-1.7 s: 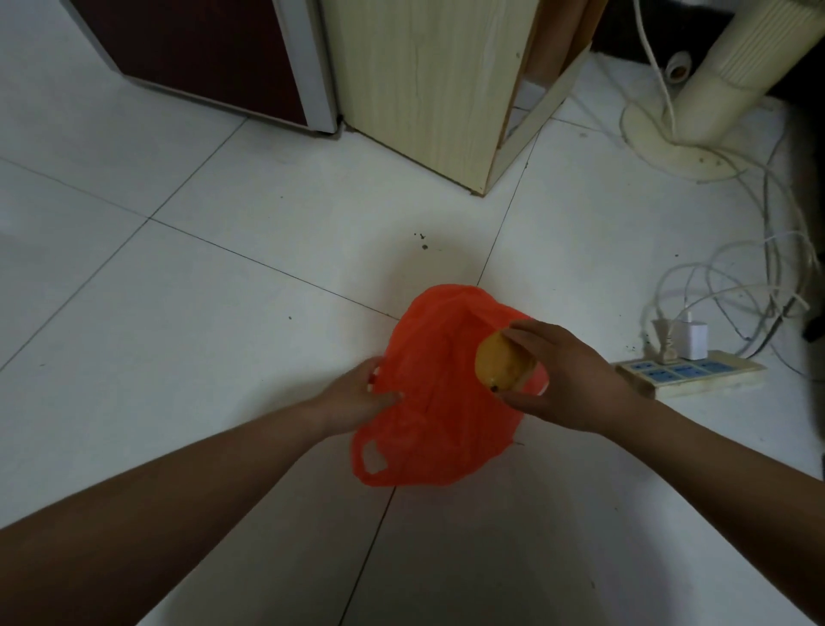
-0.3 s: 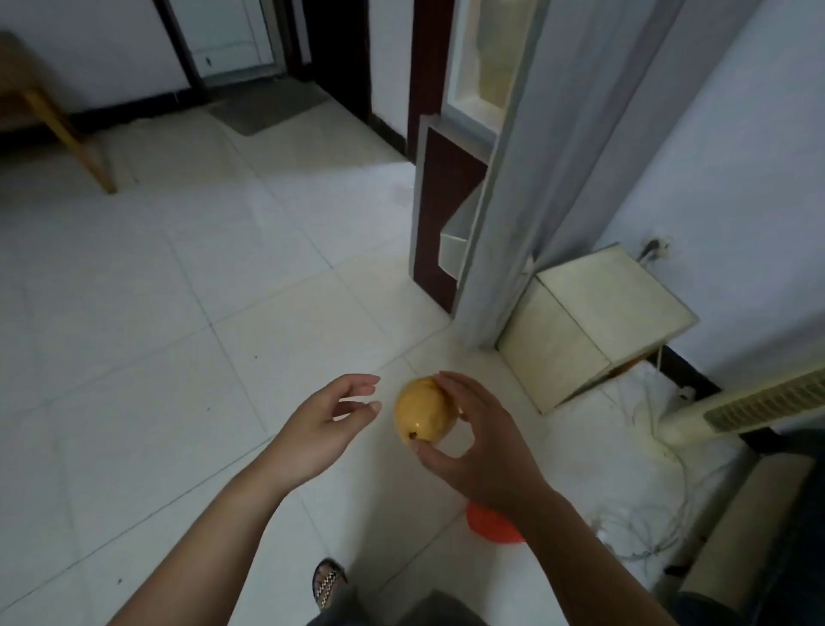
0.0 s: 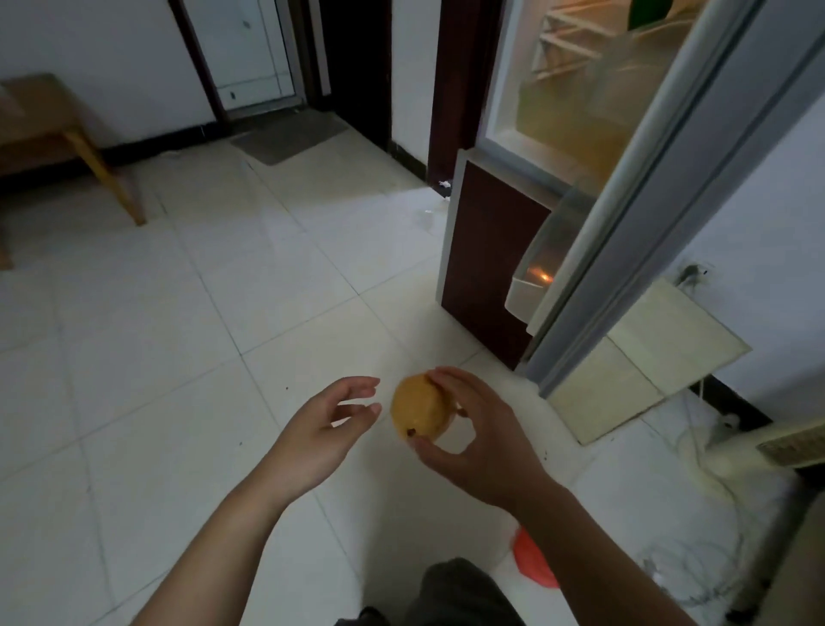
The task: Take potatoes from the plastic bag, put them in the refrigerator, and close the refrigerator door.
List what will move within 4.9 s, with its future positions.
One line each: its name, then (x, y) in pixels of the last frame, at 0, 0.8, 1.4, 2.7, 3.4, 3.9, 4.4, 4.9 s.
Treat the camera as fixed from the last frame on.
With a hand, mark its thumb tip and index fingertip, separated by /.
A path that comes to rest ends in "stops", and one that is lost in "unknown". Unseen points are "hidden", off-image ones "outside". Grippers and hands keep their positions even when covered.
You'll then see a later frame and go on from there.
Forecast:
yellow potato: (420, 407) (440, 117) (549, 27) outside outside stops
green bell pepper: hidden (648, 5) (648, 5) outside outside outside outside outside
long green gourd: hidden (687, 28) (687, 28) (687, 28) (687, 28) (687, 28) (671, 10) outside
left hand: (378, 402)/(386, 381) (409, 108)/(415, 99) (522, 32)/(533, 19) outside (611, 5)/outside (610, 13)/outside (616, 3)/outside (617, 3)/outside
right hand: (408, 446)/(427, 371) (423, 128)/(450, 105) (535, 34)/(569, 15) (635, 15)/outside (641, 16)/outside (643, 12)/outside (656, 13)/outside (654, 33)/(678, 18)

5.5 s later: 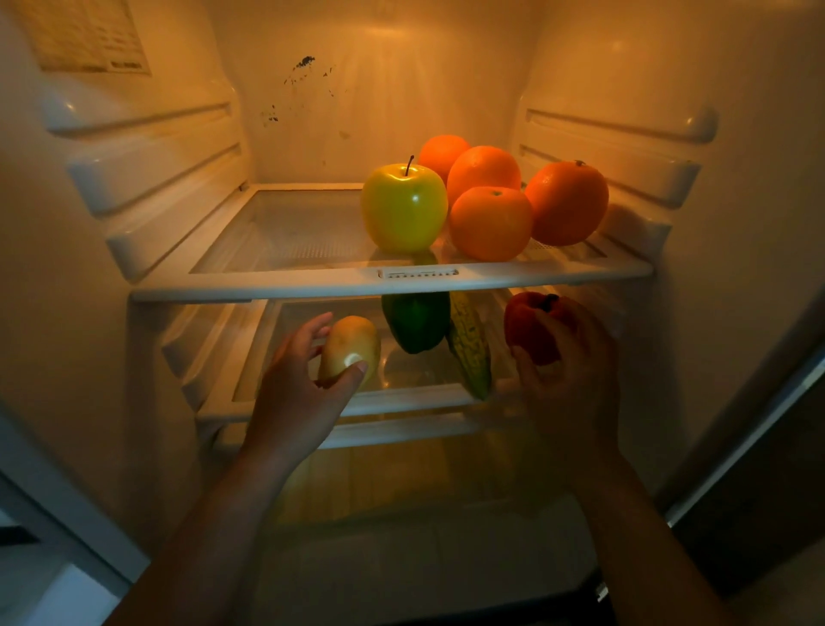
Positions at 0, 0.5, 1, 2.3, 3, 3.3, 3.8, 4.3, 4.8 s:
yellow potato: (349, 351) (356, 349) (356, 342) (341, 348) (392, 343) (400, 339) (422, 338) (421, 334) (425, 327)
green bell pepper: (416, 318) (416, 318) (416, 318) (414, 321) (551, 332) (566, 333) (566, 339) (540, 326) (527, 317)
red bell pepper: (536, 325) (519, 317) (517, 312) (513, 300) stops
left hand: (362, 360)/(333, 307) (369, 383)/(348, 312) (372, 374)/(350, 307) (357, 379)/(334, 309) (404, 375)/(390, 308) (412, 371)/(397, 303) (440, 371)/(422, 312) (428, 368)/(414, 312) (439, 360)/(423, 306)
right hand: (521, 346)/(540, 309) (515, 336)/(529, 298) (503, 339)/(512, 300) (400, 345)/(445, 292) (539, 359)/(605, 315) (551, 355)/(616, 317) (548, 363)/(608, 323) (525, 350)/(579, 307) (516, 336)/(563, 294)

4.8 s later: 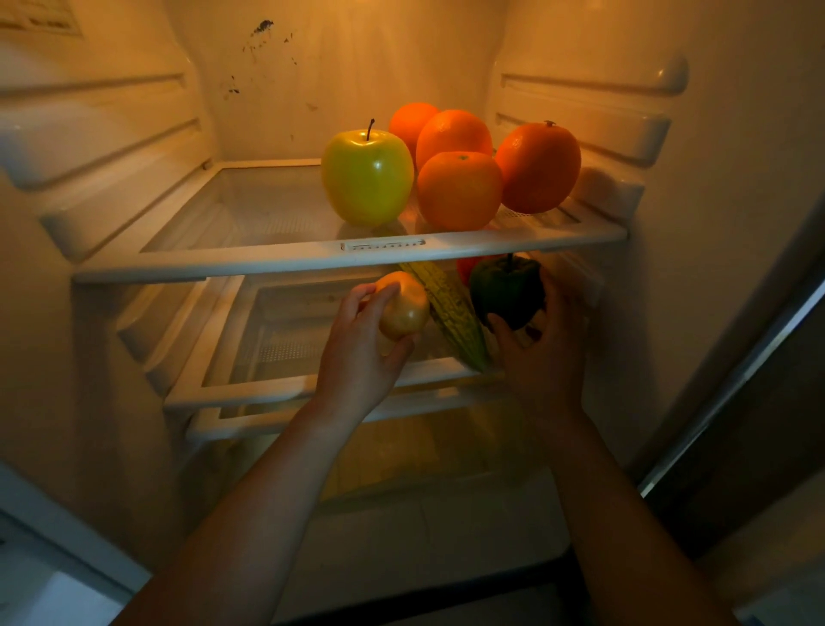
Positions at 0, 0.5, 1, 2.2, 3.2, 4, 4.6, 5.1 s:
dark red refrigerator door: (761, 490) (761, 490) (761, 490) (761, 490) (761, 490) (761, 490) (761, 490) outside
left hand: (415, 337)/(397, 282) (412, 343)/(389, 284) (399, 351)/(376, 294) (391, 368)/(374, 305) outside unknown
right hand: (494, 310)/(541, 265) (501, 322)/(549, 273) (471, 368)/(480, 338) (461, 365)/(470, 337) outside unknown

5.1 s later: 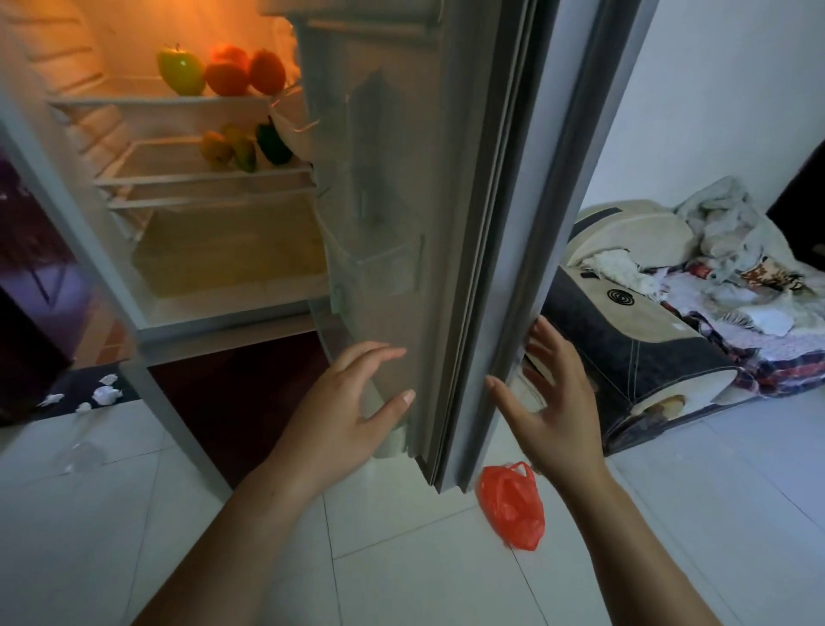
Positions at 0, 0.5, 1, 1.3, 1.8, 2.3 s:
dark red refrigerator door: (464, 245) (321, 239) (234, 199) (222, 167) (225, 142) (235, 141)
left hand: (412, 390)/(411, 346) (201, 427)/(182, 329) outside outside (65, 214)/outside (95, 203)/(33, 142)
right hand: (484, 380)/(533, 310) (246, 393)/(260, 348) (62, 336)/(66, 274) (63, 272)/(64, 218) (122, 213)/(117, 164) (150, 212)/(143, 158)

